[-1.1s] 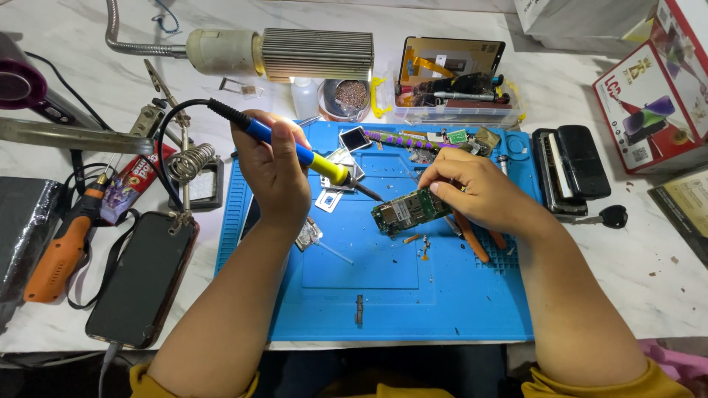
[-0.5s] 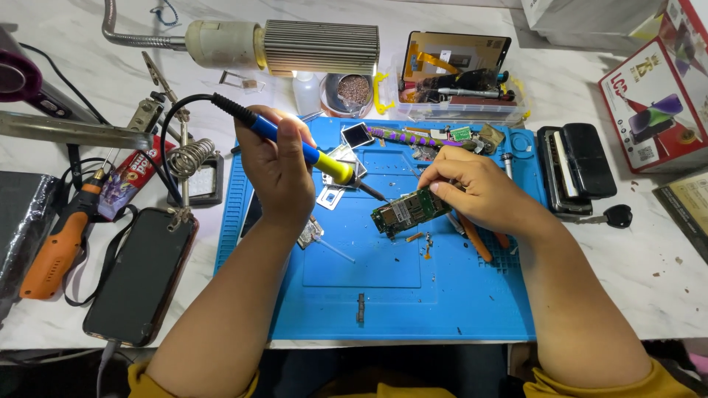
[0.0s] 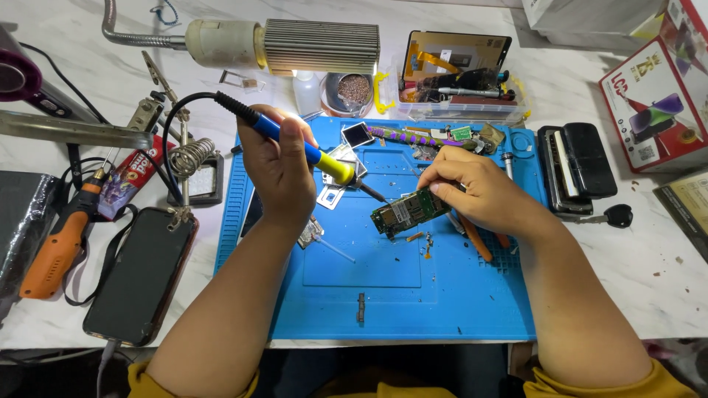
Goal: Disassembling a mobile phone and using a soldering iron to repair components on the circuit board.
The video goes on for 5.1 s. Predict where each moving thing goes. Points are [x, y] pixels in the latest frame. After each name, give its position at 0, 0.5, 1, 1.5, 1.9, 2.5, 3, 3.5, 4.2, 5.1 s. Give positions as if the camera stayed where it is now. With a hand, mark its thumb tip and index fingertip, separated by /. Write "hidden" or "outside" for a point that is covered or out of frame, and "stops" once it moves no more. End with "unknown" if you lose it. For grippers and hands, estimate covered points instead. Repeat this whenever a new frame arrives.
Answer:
green phone circuit board: [412, 211] [411, 211] [412, 210] [412, 211] [410, 210] [410, 209] [410, 209] [410, 209] [410, 207] [414, 193]
right hand: [433, 180]/[420, 191] [433, 181]/[418, 194] [433, 181]/[419, 193] [431, 181]/[418, 193] [430, 181]/[418, 193] [431, 180]/[417, 190] [431, 180]/[417, 190] [428, 177]/[415, 186] [430, 175]/[418, 184] [440, 165]/[427, 172]

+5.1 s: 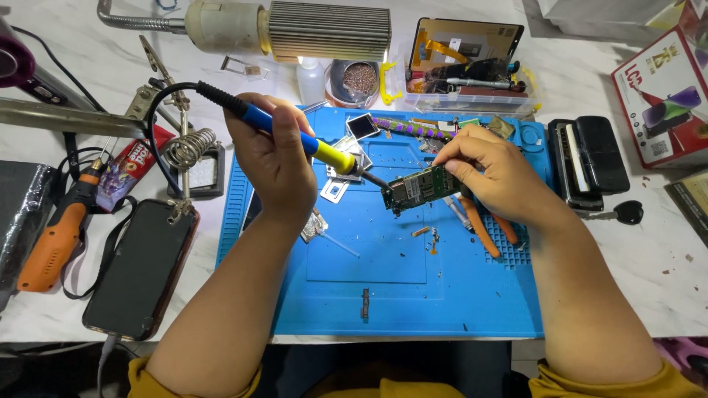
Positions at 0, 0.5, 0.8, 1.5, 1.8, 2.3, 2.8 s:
left hand: [282, 116]/[279, 106] [280, 115]/[275, 106] [281, 116]/[276, 108] [279, 115]/[272, 108] [271, 115]/[265, 107] [273, 117]/[268, 108] [279, 120]/[274, 109]

